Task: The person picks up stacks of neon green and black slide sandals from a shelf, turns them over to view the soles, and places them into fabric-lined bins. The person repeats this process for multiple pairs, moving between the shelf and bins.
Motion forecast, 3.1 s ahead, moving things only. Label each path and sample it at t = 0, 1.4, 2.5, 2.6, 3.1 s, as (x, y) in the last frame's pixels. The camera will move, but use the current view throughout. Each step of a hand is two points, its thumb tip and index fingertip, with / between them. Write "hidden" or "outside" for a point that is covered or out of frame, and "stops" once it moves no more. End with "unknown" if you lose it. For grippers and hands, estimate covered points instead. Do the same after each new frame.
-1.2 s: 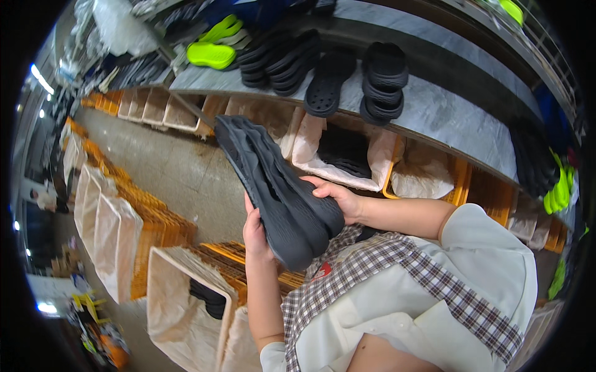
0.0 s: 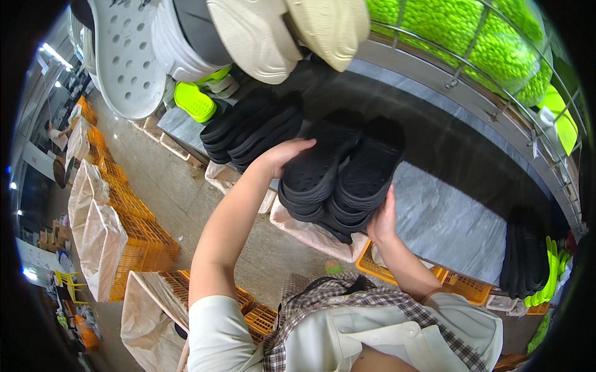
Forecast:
stack of black sandal soles: (317, 172) (332, 158) stops
second stack of black sandal soles: hidden (312, 56) (218, 91) (198, 105) (121, 194)
left hand: (314, 140)/(314, 144) (196, 248)/(198, 248) (173, 182)/(175, 171) (166, 179)/(169, 164) (121, 197)/(132, 186)
right hand: (393, 186)/(379, 173) (336, 52)/(345, 57) (220, 109)/(235, 102) (197, 128)/(215, 116) (135, 232)/(119, 197)

